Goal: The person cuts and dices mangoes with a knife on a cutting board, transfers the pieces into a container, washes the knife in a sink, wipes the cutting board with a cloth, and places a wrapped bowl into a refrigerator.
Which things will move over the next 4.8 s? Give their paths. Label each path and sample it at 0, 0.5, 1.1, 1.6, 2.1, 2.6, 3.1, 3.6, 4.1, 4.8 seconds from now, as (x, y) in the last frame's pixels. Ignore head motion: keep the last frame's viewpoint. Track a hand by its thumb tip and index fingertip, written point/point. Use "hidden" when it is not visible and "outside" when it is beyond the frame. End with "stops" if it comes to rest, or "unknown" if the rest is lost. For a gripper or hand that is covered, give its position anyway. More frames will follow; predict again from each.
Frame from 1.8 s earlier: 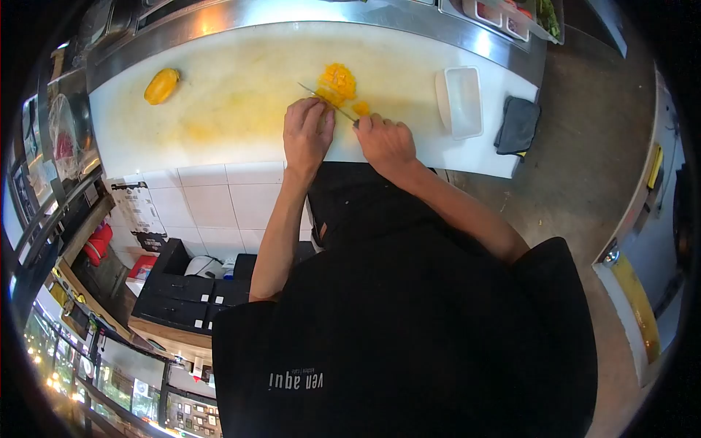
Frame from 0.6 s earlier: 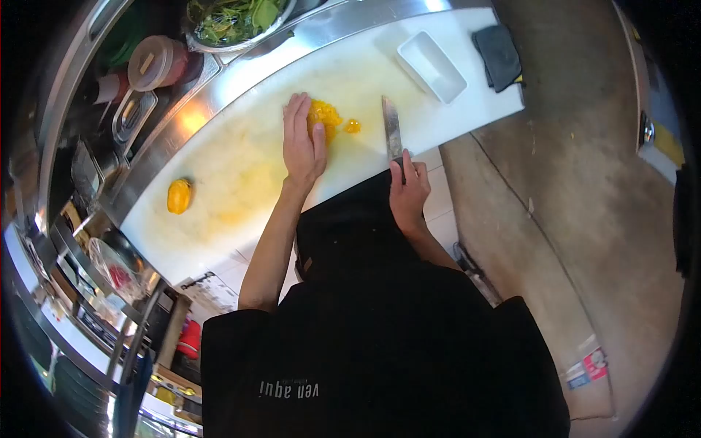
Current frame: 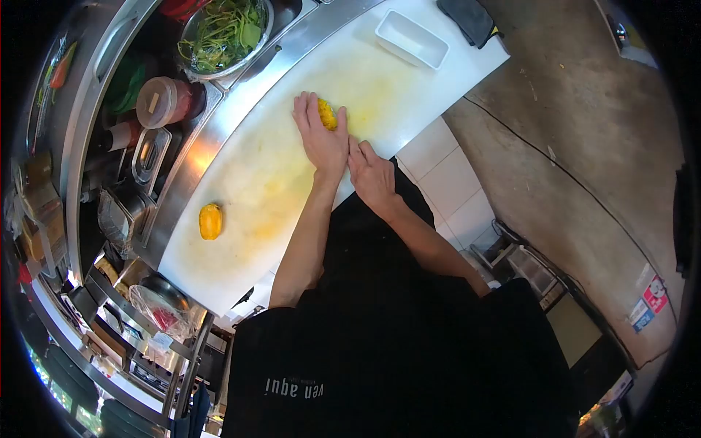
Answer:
kitchen knife with dark handle: (352, 142) (389, 110) (449, 65) (454, 30) (457, 36) (438, 26) (433, 21) (462, 28) (395, 103) (335, 129)
pile of diced mango: (326, 114) (351, 81) (388, 36) (403, 41) stops
left hand: (343, 111)/(316, 94) (315, 112)/(312, 103) (401, 5)/outside (382, 23)/(392, 13) (448, 22)/(432, 10) (389, 40)/(379, 49) (393, 42)/(385, 49) (390, 46)/(384, 52) (316, 160)/(303, 142) (314, 188)/(297, 178)
right hand: (349, 159)/(352, 140) (343, 166)/(340, 146) (454, 79)/(448, 51) (483, 53)/(474, 35) (477, 50)/(465, 36) (460, 28)/(454, 29) (465, 29)/(455, 27) (496, 31)/(481, 25) (426, 114)/(415, 98) (368, 129)/(356, 122)

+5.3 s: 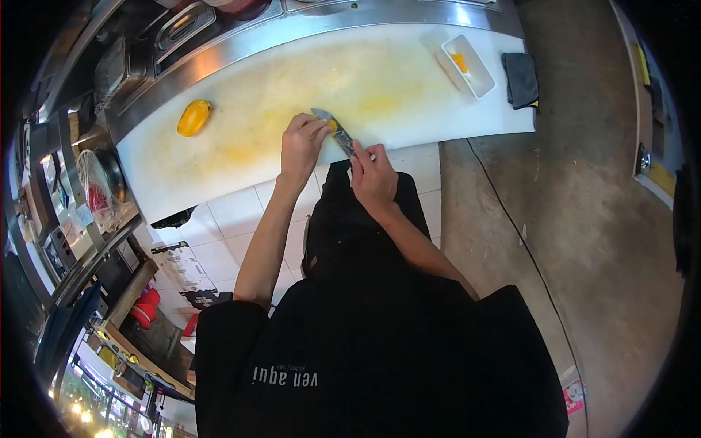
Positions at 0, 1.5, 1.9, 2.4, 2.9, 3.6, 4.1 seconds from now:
kitchen knife with dark handle: (341, 136) (170, 210) (159, 242) (227, 214) (346, 171) (208, 223) (168, 235)
mango half: (194, 117) (194, 117) (194, 117) (194, 117) (204, 108) (127, 178) (150, 167)
left hand: (331, 130)/(326, 120) (230, 336)/(229, 331) (111, 323)/(110, 313) (112, 282)/(112, 294) (210, 126)/(198, 98) (108, 184)/(125, 142) (145, 163)/(151, 141)
right hand: (354, 160)/(356, 145) (177, 211)/(172, 208) (166, 246)/(163, 241) (247, 235)/(243, 224) (348, 207)/(356, 190) (252, 260)/(248, 231) (203, 262)/(190, 240)

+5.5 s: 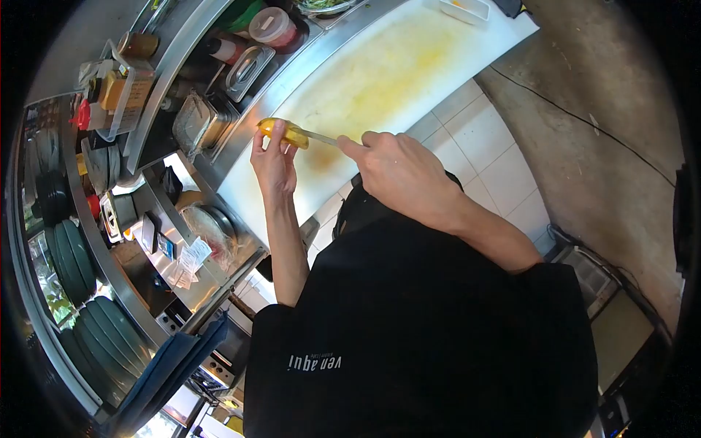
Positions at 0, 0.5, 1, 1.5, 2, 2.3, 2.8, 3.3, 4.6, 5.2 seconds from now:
kitchen knife with dark handle: (324, 139) (342, 134) (348, 131) (350, 138) (327, 171) (316, 185) (295, 189) (300, 186) (256, 217) (250, 165)
mango half: (285, 132) (286, 126) (278, 122) (282, 129) (260, 156) (250, 175) (230, 193) (224, 190) (200, 222) (198, 179)
left hand: (280, 124)/(276, 121) (268, 119)/(276, 117) (250, 115)/(269, 113) (252, 126)/(273, 119) (236, 140)/(257, 123) (222, 154)/(242, 139) (203, 170)/(221, 160) (195, 163)/(217, 142) (180, 190)/(188, 187) (166, 159)/(182, 144)
right hand: (374, 163)/(355, 144) (391, 164)/(368, 139) (399, 157)/(377, 138) (395, 160)/(378, 144) (381, 179)/(357, 174) (375, 183)/(348, 185) (352, 184)/(317, 190) (346, 191)/(312, 197) (303, 214)/(258, 223) (323, 146)/(269, 156)

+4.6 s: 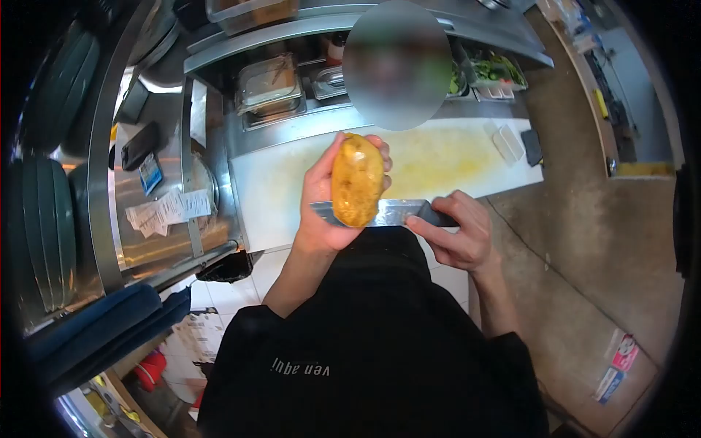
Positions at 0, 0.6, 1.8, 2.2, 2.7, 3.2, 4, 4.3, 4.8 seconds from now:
kitchen knife with dark handle: (390, 212) (438, 175) (422, 161) (416, 164) (401, 156) (393, 162) (409, 145) (407, 146) (399, 142)
mango half: (357, 181) (404, 152) (386, 154) (386, 156) (368, 154) (363, 160) (373, 140) (371, 144) (359, 145)
left hand: (339, 135)/(373, 144) (386, 106)/(419, 116) (361, 112)/(401, 120) (366, 115)/(397, 129) (349, 119)/(381, 129) (340, 124)/(373, 136) (343, 95)/(390, 113) (343, 101)/(386, 119) (328, 105)/(371, 117)
right hand: (431, 232)/(412, 218) (475, 197)/(464, 182) (451, 182)/(439, 171) (452, 181)/(436, 173) (439, 177)/(416, 163) (438, 180)/(414, 163) (453, 167)/(433, 149) (455, 173)/(433, 147) (443, 164)/(426, 147)

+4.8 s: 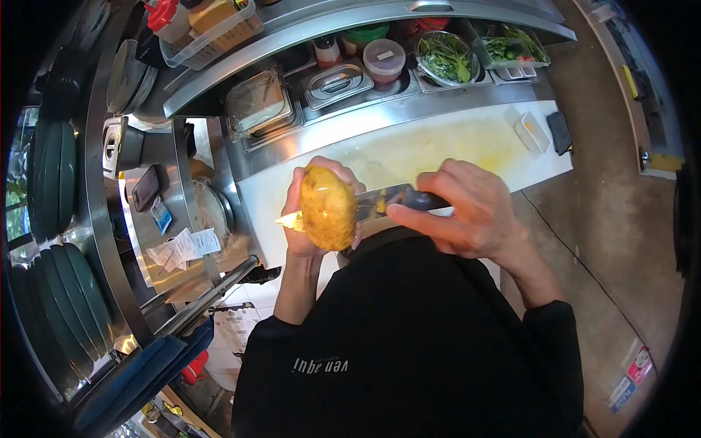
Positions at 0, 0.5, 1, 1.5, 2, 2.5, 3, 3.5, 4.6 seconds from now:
kitchen knife with dark handle: (370, 205) (380, 199) (381, 183) (388, 164) (405, 169) (439, 169) (486, 141) (470, 153) (450, 194)
mango half: (328, 208) (342, 208) (350, 207) (354, 195) (377, 194) (401, 204) (370, 170) (384, 180) (384, 180)
left hand: (287, 169)/(336, 177) (309, 167)/(351, 177) (318, 167)/(359, 179) (338, 168)/(385, 168) (337, 167)/(398, 170) (436, 203)/(427, 192) (392, 169)/(368, 169) (339, 186)/(337, 199) (213, 306)/(216, 301)
right hand: (428, 221)/(400, 212) (429, 218)/(393, 209) (433, 208)/(398, 198) (430, 184)/(409, 175) (430, 183)/(424, 173) (462, 179)/(461, 173) (495, 164)/(497, 154) (480, 174)/(481, 163) (457, 213)/(459, 204)

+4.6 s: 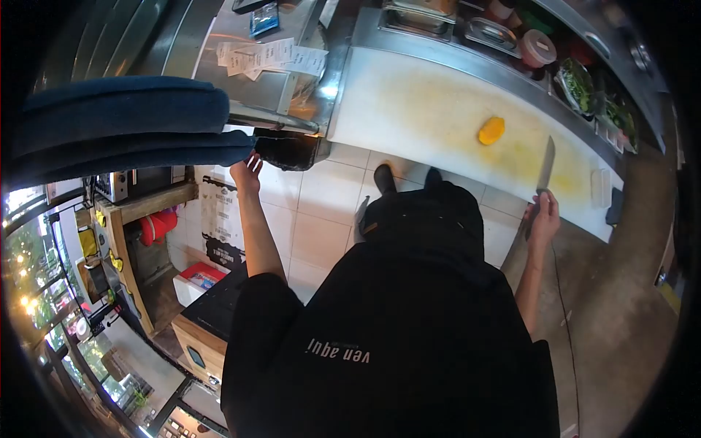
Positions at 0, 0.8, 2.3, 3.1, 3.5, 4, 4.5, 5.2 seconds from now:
kitchen knife with dark handle: (544, 175) (526, 162) (523, 159) (519, 170) (515, 174) (510, 179) (506, 178) (511, 171)
mango half: (491, 130) (493, 134) (495, 139) (493, 141) (491, 144) (489, 144) (486, 149) (486, 150)
left hand: (240, 149)/(245, 148) (489, 125)/(483, 124) (485, 141)/(505, 134) (487, 148)/(497, 130) (488, 151)/(490, 130) (487, 153)/(485, 131) (477, 158)/(482, 138) (489, 133)/(485, 144)
right hand: (544, 193)/(544, 189) (531, 185)/(533, 176) (536, 177)/(531, 170) (533, 187)/(528, 180) (523, 194)/(522, 187) (515, 196)/(515, 193) (510, 196)/(511, 192) (517, 190)/(516, 184)

